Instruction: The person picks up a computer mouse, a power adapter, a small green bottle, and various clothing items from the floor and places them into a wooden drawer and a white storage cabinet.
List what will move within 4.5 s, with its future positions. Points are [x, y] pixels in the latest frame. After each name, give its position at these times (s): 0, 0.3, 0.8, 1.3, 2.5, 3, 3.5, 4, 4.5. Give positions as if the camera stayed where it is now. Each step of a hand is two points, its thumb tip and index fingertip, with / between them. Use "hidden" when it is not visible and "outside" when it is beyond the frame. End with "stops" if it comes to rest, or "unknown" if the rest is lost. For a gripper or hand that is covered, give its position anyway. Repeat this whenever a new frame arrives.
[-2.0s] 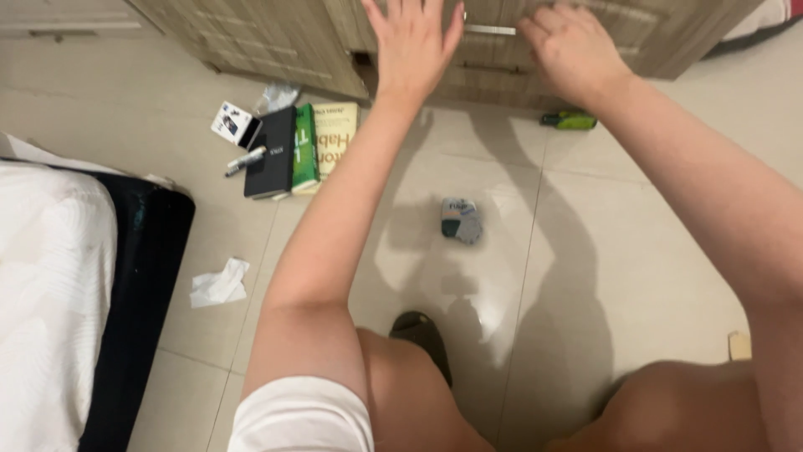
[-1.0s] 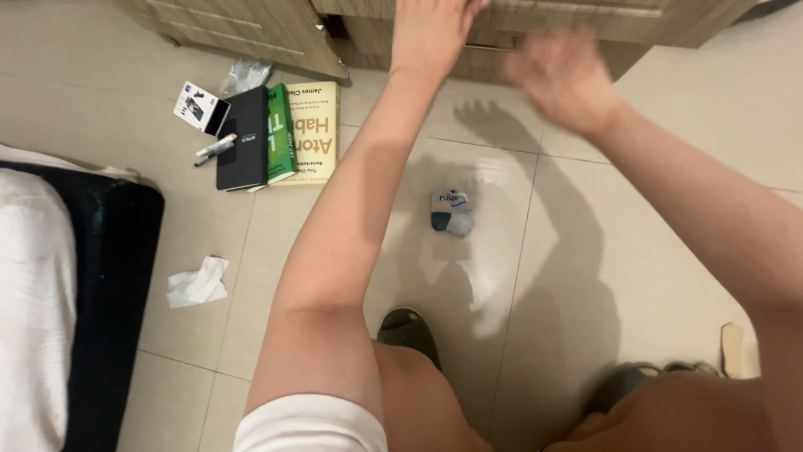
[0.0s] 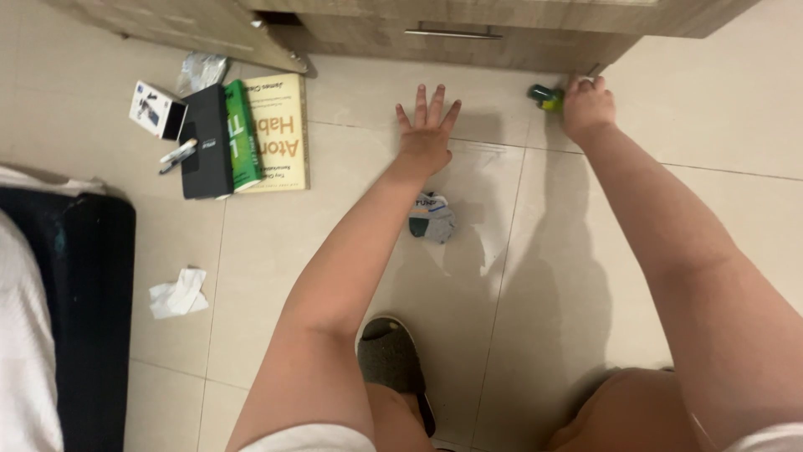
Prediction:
small green bottle: [552, 99] [516, 117] [467, 60] [316, 56] outside hidden hidden hidden hidden
left hand: [446, 155]/[457, 101] [465, 153]/[441, 102] [479, 85]/[455, 72] [328, 65]/[282, 43] unknown
right hand: [567, 115]/[573, 81] [518, 143]/[520, 110] [469, 103]/[464, 51] [345, 101]/[311, 48] unknown

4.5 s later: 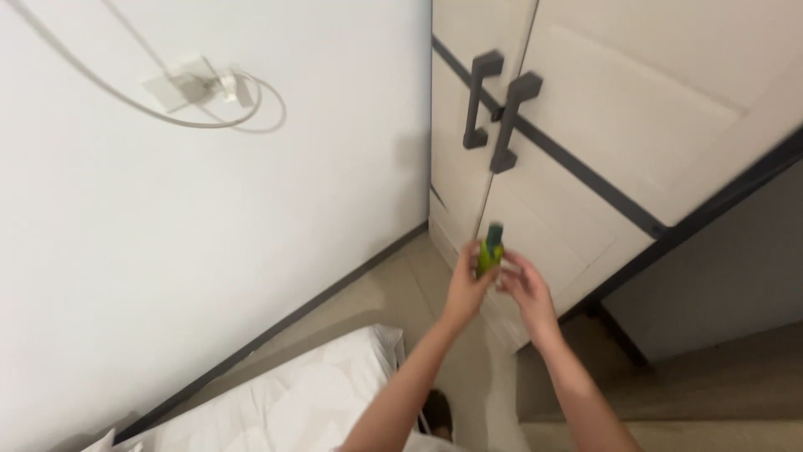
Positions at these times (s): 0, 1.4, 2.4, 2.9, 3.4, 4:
small green bottle: [489, 252] [528, 120] [688, 329] [685, 336] [657, 316] [655, 368]
white cabinet right door: [602, 169] [654, 135] outside outside outside outside
left hand: [497, 269]/[481, 240] [533, 132]/[521, 111] [680, 341]/[688, 325] [685, 350]/[686, 335] [657, 328]/[657, 310] [634, 366]/[652, 352]
right hand: [506, 281]/[506, 259] [549, 125]/[549, 121] outside outside outside [666, 367]/[686, 367]

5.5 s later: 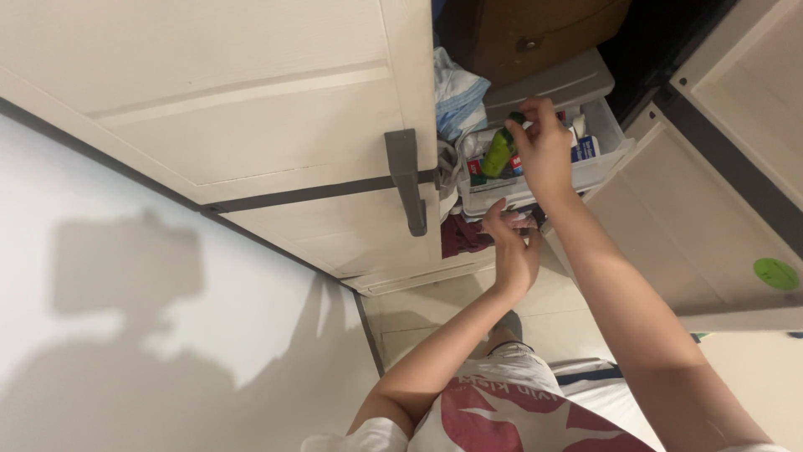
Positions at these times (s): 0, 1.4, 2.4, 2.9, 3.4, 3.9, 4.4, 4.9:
white cabinet right door: [728, 176] [728, 176] [772, 158] outside [348, 49] [187, 69] [236, 112] [88, 76]
translucent plastic drawer: [546, 169] [540, 156] [456, 131] [456, 131] [456, 131] hidden hidden hidden
left hand: [532, 231]/[503, 203] [549, 196]/[536, 155] outside outside [286, 312]/[113, 266] outside [41, 110]/outside [136, 199]/[11, 117]
right hand: [510, 124]/[526, 110] [674, 215]/[666, 198] outside [780, 312]/outside [352, 310]/[378, 270] [118, 229]/[96, 205] [112, 169]/[74, 102] [260, 222]/[261, 163]

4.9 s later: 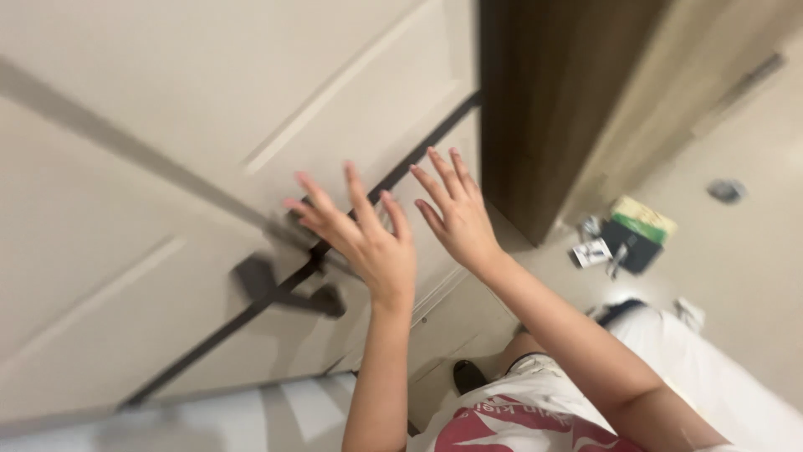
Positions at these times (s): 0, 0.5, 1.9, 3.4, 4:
left hand: [378, 193]/[344, 163] [689, 206]/[698, 190] outside outside [778, 132]/[754, 113]
right hand: [416, 202]/[414, 166] [719, 209]/[747, 176] outside outside outside

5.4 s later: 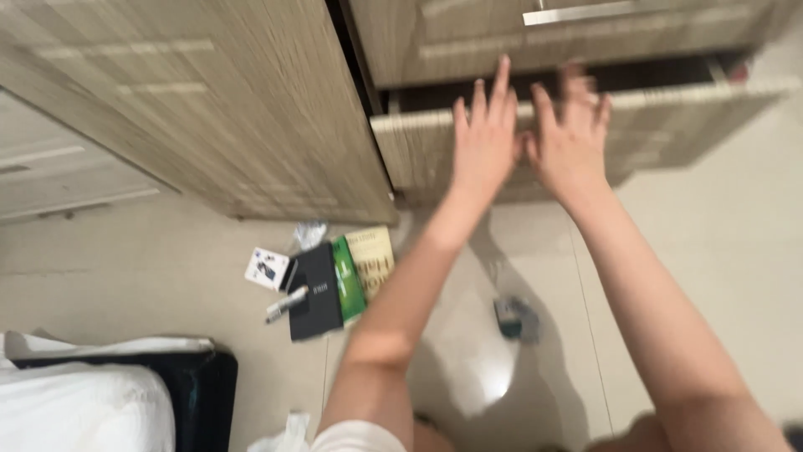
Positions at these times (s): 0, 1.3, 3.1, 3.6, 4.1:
wooden drawer with metal handle: [565, 136] [550, 183] [518, 157] stops
gray and green rolled socks: [516, 319] [516, 319] [621, 103] [593, 82] [593, 82]
left hand: [524, 133]/[506, 96] [499, 206]/[495, 177] [575, 173]/[588, 143] [651, 213]/[691, 169] outside
right hand: [525, 135]/[553, 73] [531, 206]/[521, 181] [601, 175]/[623, 136] unknown

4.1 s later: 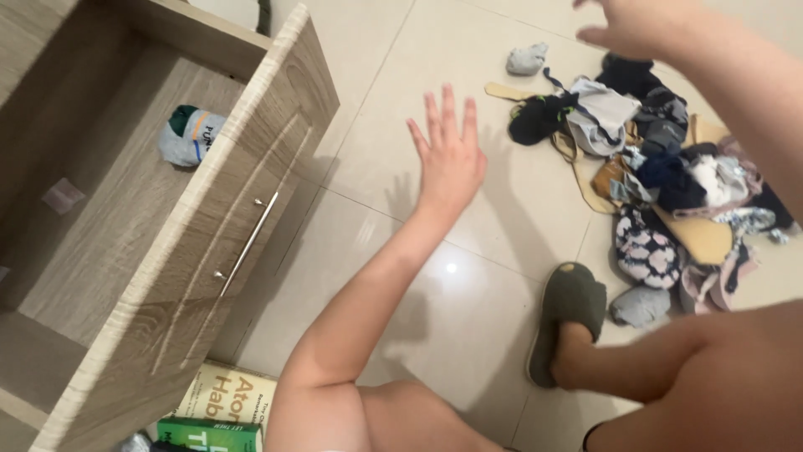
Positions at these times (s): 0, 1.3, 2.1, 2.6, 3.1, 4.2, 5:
black socks with lime markings: [537, 119] [530, 112] [492, 145] [342, 31] outside [78, 236] [78, 236]
light gray rolled socks: [527, 59] [527, 59] [545, 81] outside [209, 21] hidden hidden
gray bra with navy straps: [600, 117] [600, 117] [600, 117] [600, 117] [600, 117] [600, 117] [593, 141]
black rolled socks: [627, 78] [627, 78] [627, 78] [627, 78] hidden hidden [645, 86]
beige bra with long straps: [577, 163] [577, 163] [587, 142] [573, 141] stops
left hand: [476, 150]/[469, 98] [554, 116]/[548, 86] [509, 144]/[510, 119] [381, 67]/[389, 12] [30, 186]/outside [454, 53]/outside [610, 167]/[642, 130]

